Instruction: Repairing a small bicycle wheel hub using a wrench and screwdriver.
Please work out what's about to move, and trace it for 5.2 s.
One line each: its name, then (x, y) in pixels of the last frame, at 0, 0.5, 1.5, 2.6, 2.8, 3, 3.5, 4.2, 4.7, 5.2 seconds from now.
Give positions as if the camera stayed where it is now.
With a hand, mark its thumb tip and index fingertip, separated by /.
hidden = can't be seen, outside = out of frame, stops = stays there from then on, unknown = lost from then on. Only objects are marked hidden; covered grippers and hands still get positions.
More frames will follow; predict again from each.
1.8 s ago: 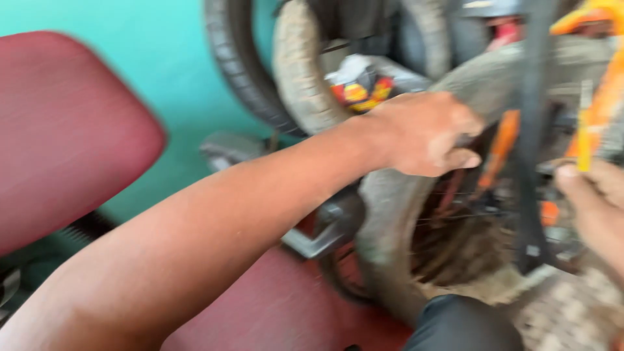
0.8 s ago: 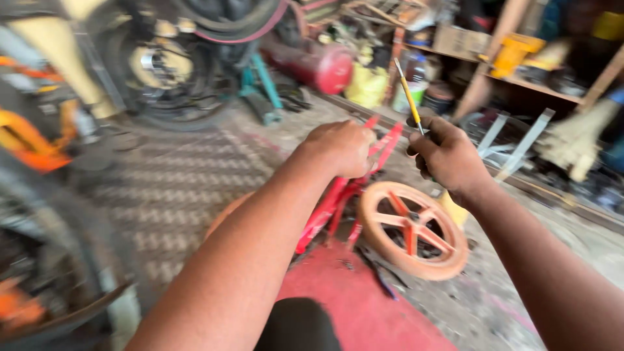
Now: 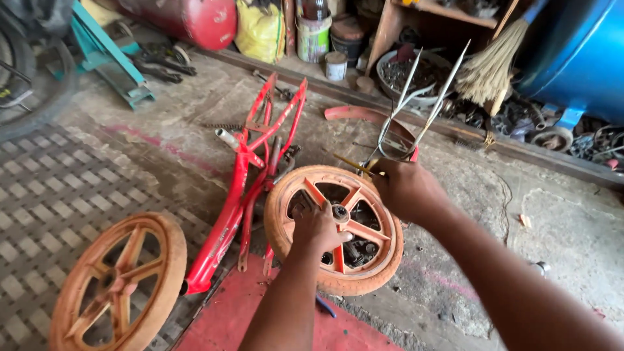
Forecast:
screwdriver with green handle and yellow shaft: (369, 172) (382, 209) (368, 203) (362, 199) (363, 200) (364, 200) (366, 208) (365, 208) (374, 214) (372, 230)
left hand: (348, 236)/(328, 205) (348, 230)/(329, 197) (345, 225)/(331, 200) stops
right hand: (375, 176)/(374, 170) (398, 208)/(387, 208) (383, 198)/(377, 198) (371, 196)/(372, 196) (372, 191)/(373, 196) (374, 190)/(376, 195) (377, 204)/(377, 206) (381, 207)/(373, 205) (382, 210)/(383, 216) (376, 232)/(377, 235)

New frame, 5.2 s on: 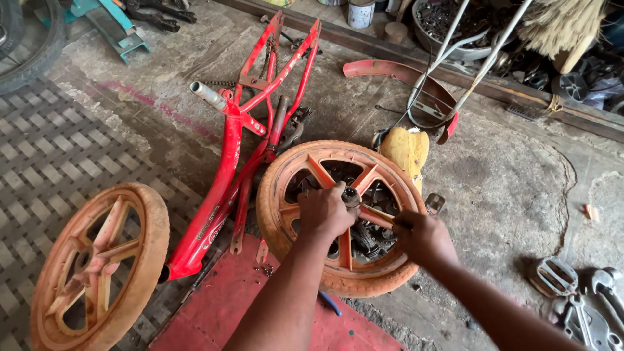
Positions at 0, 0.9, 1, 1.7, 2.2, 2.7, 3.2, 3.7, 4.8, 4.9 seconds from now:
screwdriver with green handle and yellow shaft: (392, 220) (395, 203) (393, 202) (392, 217) (386, 211) (397, 196) (384, 202) (383, 217) (382, 209) (381, 198)
left hand: (357, 210)/(342, 184) (358, 209)/(351, 180) (357, 210)/(352, 184) (352, 209)/(350, 182) (352, 207)/(348, 179) (349, 208)/(332, 190) (342, 207)/(342, 183) (354, 199)/(338, 179) (349, 207)/(339, 187) (350, 207)/(339, 187)
right hand: (397, 224)/(398, 226) (414, 198)/(396, 201) (413, 198)/(396, 201) (401, 220)/(393, 216) (396, 216)/(385, 208) (406, 198)/(396, 196) (398, 200)/(387, 201) (395, 218)/(380, 210) (390, 218)/(380, 210) (392, 207)/(379, 202)

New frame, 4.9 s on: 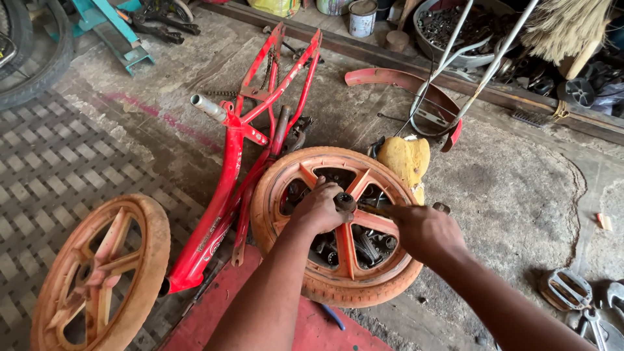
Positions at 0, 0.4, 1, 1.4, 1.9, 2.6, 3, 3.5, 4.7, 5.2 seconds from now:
screwdriver with green handle and yellow shaft: (384, 210) (383, 221) (399, 204) (385, 212) (367, 197) (367, 194) (379, 226) (374, 225) (385, 213) (383, 212)
left hand: (353, 218)/(343, 198) (362, 225)/(342, 185) (332, 215)/(336, 184) (349, 210)/(347, 182) (348, 207)/(345, 185) (349, 205)/(344, 190) (350, 210)/(344, 186) (349, 212)/(343, 184) (351, 220)/(352, 189) (352, 222)/(351, 188)
right hand: (396, 219)/(383, 213) (388, 224)/(382, 217) (415, 203)/(404, 204) (405, 208)/(390, 209) (383, 198)/(388, 201) (383, 192)/(385, 199) (382, 226)/(379, 223) (377, 228)/(377, 224) (400, 213)/(390, 214) (396, 215)/(385, 215)

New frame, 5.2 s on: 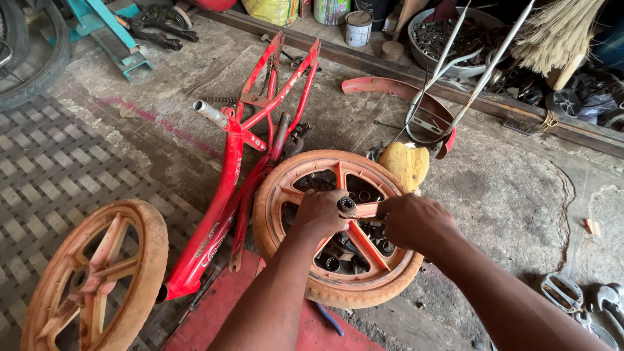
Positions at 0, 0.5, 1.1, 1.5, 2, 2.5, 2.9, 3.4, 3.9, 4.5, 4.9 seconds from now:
screwdriver with green handle and yellow shaft: (378, 217) (379, 240) (377, 236) (379, 248) (377, 238) (386, 244) (382, 243) (393, 223) (409, 246) (426, 230) (419, 233)
orange five-spoke wheel with red hub: (339, 224) (342, 223) (344, 226) (345, 225) (342, 229) (344, 229) (344, 229) (352, 221) (351, 215) (364, 228) (365, 232)
left hand: (348, 228)/(347, 194) (352, 224)/(348, 194) (352, 227)/(347, 198) (357, 224)/(347, 196) (353, 228)/(340, 200) (359, 228)/(347, 199) (358, 230)/(348, 202) (364, 216)/(353, 194) (361, 223)/(353, 193) (374, 236)/(373, 202) (374, 236)/(370, 210)
right hand: (391, 220)/(380, 221) (382, 241)/(370, 225) (387, 242)/(370, 224) (375, 253)/(375, 238) (392, 262)/(378, 232) (386, 257)/(377, 234) (387, 255)/(378, 237) (397, 233)/(388, 223) (421, 251)/(417, 248) (435, 232)/(434, 232) (425, 237)/(426, 236)

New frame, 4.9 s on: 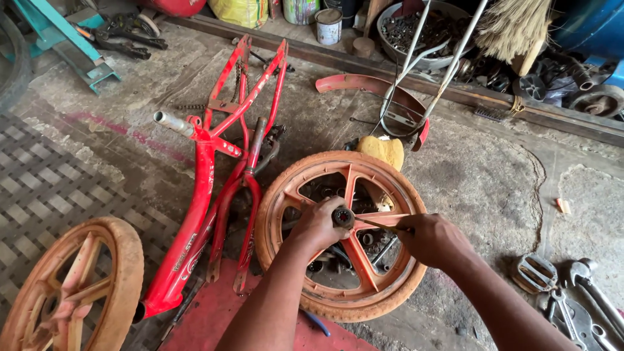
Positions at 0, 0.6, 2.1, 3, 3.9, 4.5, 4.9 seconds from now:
screwdriver with green handle and yellow shaft: (394, 228) (384, 223) (409, 178) (372, 175) (473, 230) (456, 228) (456, 228)
orange five-spoke wheel with red hub: (341, 232) (343, 232) (352, 221) (347, 219) (342, 219) (327, 155) (330, 131)
left hand: (349, 235)/(345, 209) (350, 237)/(345, 207) (365, 240)/(353, 206) (364, 238)/(354, 203) (330, 230)/(317, 197) (300, 153)/(300, 153) (214, 61)/(270, 80)
right hand: (399, 232)/(400, 231) (393, 223)/(395, 237) (433, 152)/(440, 137) (374, 121)/(369, 122) (509, 233)/(501, 235) (424, 114)/(408, 133) (352, 212)/(373, 139)

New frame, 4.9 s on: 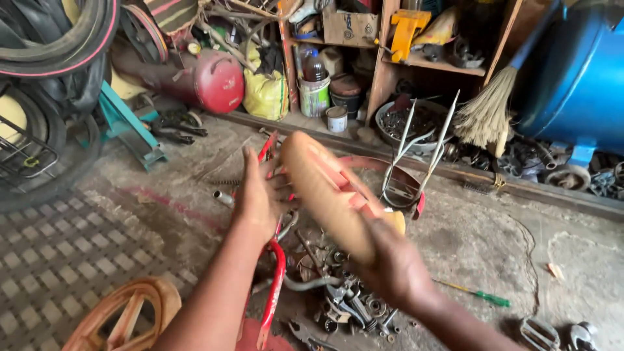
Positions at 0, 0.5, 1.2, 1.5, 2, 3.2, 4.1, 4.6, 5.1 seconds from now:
screwdriver with green handle and yellow shaft: (471, 292) (471, 292) (471, 292) (471, 292) (471, 292) (471, 292) (471, 292) (458, 290) (409, 197)
orange five-spoke wheel with red hub: (336, 197) (346, 182) (238, 143) (162, 212) (89, 241) (144, 276) stops
pale orange five-spoke wheel: (122, 327) (122, 327) outside outside outside outside (317, 226) (303, 218) (334, 222)
left hand: (258, 152)/(293, 161) (293, 175)/(278, 163) (152, 284)/(129, 281) outside/(126, 338) outside outside (288, 208)/(274, 197) (279, 208)/(262, 190) (287, 198)/(272, 177)
right hand: (355, 257)/(368, 203) (332, 271)/(319, 219) (268, 253)/(204, 249) (182, 287)/(130, 283) (112, 295)/(59, 278) (269, 273)/(272, 247) (444, 288)/(451, 266) (468, 297)/(467, 291) (404, 178)/(395, 179)

